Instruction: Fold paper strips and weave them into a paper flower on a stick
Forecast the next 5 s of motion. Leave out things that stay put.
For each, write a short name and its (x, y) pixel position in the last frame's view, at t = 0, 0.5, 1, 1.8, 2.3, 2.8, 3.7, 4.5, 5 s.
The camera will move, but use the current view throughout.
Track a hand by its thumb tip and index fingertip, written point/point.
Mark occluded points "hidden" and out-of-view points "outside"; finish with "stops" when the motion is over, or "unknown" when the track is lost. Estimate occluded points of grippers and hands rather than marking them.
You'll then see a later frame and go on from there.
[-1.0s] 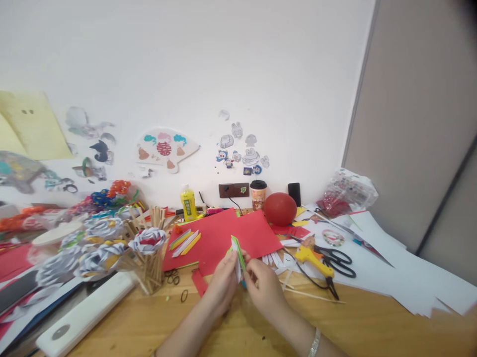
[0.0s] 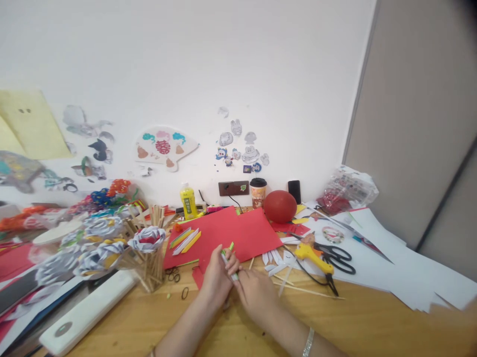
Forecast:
bundle of folded paper strips: (230, 266) (226, 253) (220, 251) (226, 255) (228, 256) (232, 262) (240, 273) (236, 268) (231, 260)
white folded paper strip: hidden hidden hidden hidden (238, 253) (247, 268) (251, 260) (238, 265) hidden
left hand: (224, 243)/(227, 259) (226, 244)/(232, 257) (221, 239)/(225, 251) (231, 244)/(234, 257) (241, 251)/(237, 261) unknown
right hand: (239, 279)/(237, 281) (241, 273)/(237, 276) (266, 257)/(264, 259) (267, 254)/(263, 257) (246, 270)/(243, 270) (248, 259)/(251, 262) (253, 255)/(257, 262) (238, 284)/(237, 250) (242, 281)/(242, 247)

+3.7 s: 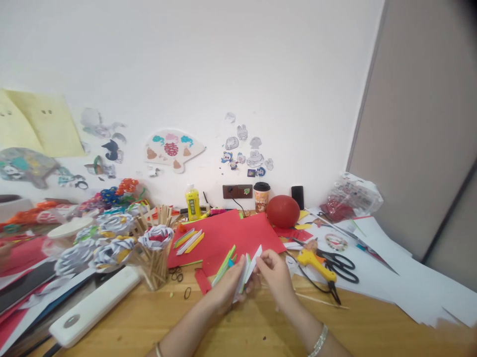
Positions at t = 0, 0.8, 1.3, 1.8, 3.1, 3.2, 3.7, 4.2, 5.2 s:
bundle of folded paper strips: (243, 276) (239, 271) (234, 262) (219, 253) (239, 262) (238, 260) (237, 258) (242, 265) (219, 244)
white folded paper strip: (253, 263) (240, 267) hidden hidden hidden hidden hidden hidden hidden
white folded paper strip: hidden hidden hidden hidden (272, 255) (267, 255) (263, 258) (255, 265) hidden
left hand: (245, 256)/(258, 274) (242, 250)/(245, 268) (238, 246)/(239, 262) (221, 236)/(221, 255) (239, 269)/(238, 265) (242, 267)/(239, 256) (241, 258)/(239, 262) (254, 271)/(253, 275) (228, 242)/(225, 245)
right hand: (256, 258)/(259, 265) (240, 287)/(240, 253) (244, 283)/(245, 250) unknown

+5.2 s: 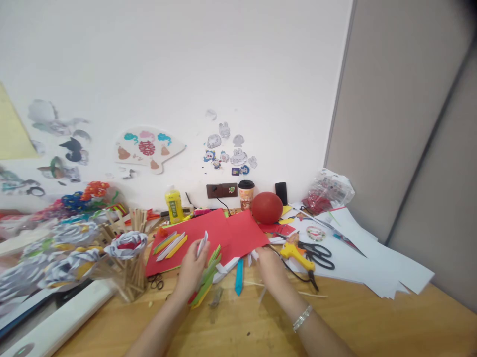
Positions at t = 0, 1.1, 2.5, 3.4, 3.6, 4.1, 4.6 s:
bundle of folded paper strips: (202, 246) (208, 251) (217, 257) (205, 260) (205, 264) (221, 258) (211, 250)
green folded paper strip: hidden hidden hidden (217, 274) (217, 274) (229, 256) (246, 250)
left hand: (211, 244)/(208, 246) (219, 246)/(221, 250) (226, 251)/(223, 265) (208, 265)/(204, 270) (210, 271)/(202, 275) (221, 267)/(217, 270) (218, 255)/(214, 262)

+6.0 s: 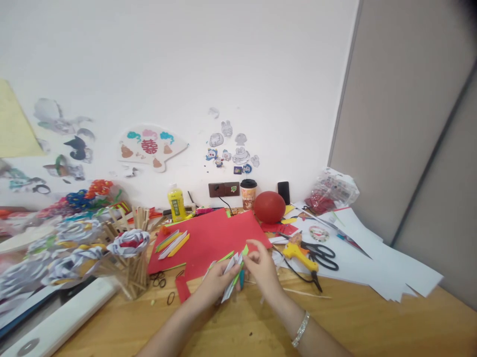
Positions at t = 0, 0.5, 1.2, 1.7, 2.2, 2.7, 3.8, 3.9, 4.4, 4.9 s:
bundle of folded paper strips: (233, 268) (229, 269) (223, 267) (229, 266) (232, 265) (225, 276) (231, 273) (231, 271) (233, 266) (235, 265)
green folded paper strip: (241, 259) (233, 273) (232, 267) hidden hidden hidden hidden hidden hidden hidden
left hand: (242, 265)/(242, 279) (238, 259)/(236, 270) (231, 253)/(236, 267) (242, 264)/(234, 279) (242, 267)/(241, 279) (230, 252)/(242, 278) (231, 256)/(234, 279) (232, 256)/(234, 280) (234, 258)/(232, 278) (235, 261)/(241, 275)
right hand: (244, 256)/(245, 245) (238, 263)/(234, 250) (226, 289)/(233, 246) (238, 262)/(236, 245) (246, 252)/(246, 244) (241, 257)/(241, 250) (234, 267)/(233, 258) (233, 267)/(232, 255) (237, 264)/(233, 255) (236, 264)/(229, 258)

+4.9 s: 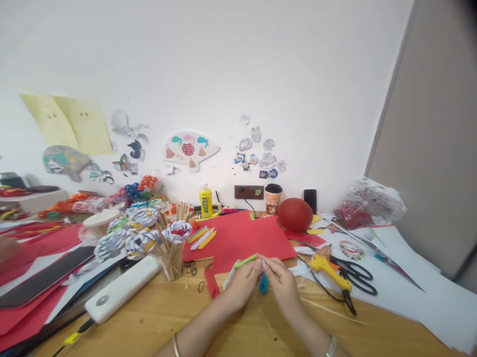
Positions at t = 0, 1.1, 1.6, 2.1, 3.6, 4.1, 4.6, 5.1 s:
bundle of folded paper strips: (262, 266) (248, 251) (233, 245) (230, 243) (235, 248) (217, 242) (208, 238) (210, 242)
light green folded paper strip: hidden hidden hidden hidden (261, 266) (268, 239) (267, 251) (267, 252)
left hand: (263, 261)/(266, 276) (252, 249)/(247, 263) (234, 235)/(238, 247) (241, 244)/(231, 252) (244, 247)/(239, 261) (224, 242)/(217, 252) (202, 246)/(206, 247) (210, 243)/(208, 251)

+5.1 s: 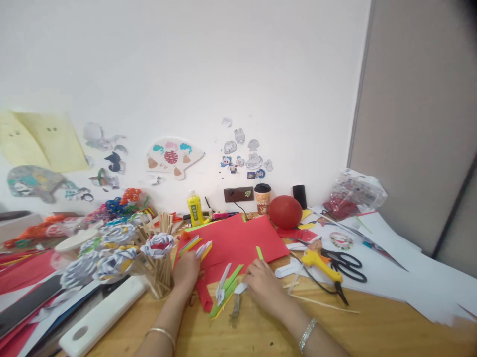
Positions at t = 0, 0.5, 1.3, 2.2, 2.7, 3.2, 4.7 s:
bundle of folded paper strips: (201, 251) (227, 254) (237, 260) (224, 254) (235, 259) (230, 256) (242, 262)
white folded paper strip: hidden (242, 250) (256, 256) (250, 263) (254, 242) stops
left hand: (201, 252)/(200, 261) (238, 258)/(236, 259) (249, 261)/(248, 263) (241, 253)/(237, 255) (251, 263)/(250, 262) (245, 257)/(242, 258) (253, 265)/(253, 268)
right hand: (247, 282)/(243, 283) (253, 255)/(250, 248) (258, 253)/(258, 249) (260, 251)/(260, 252) (255, 256)/(252, 258) (265, 259)/(265, 261) (256, 257)/(255, 264)

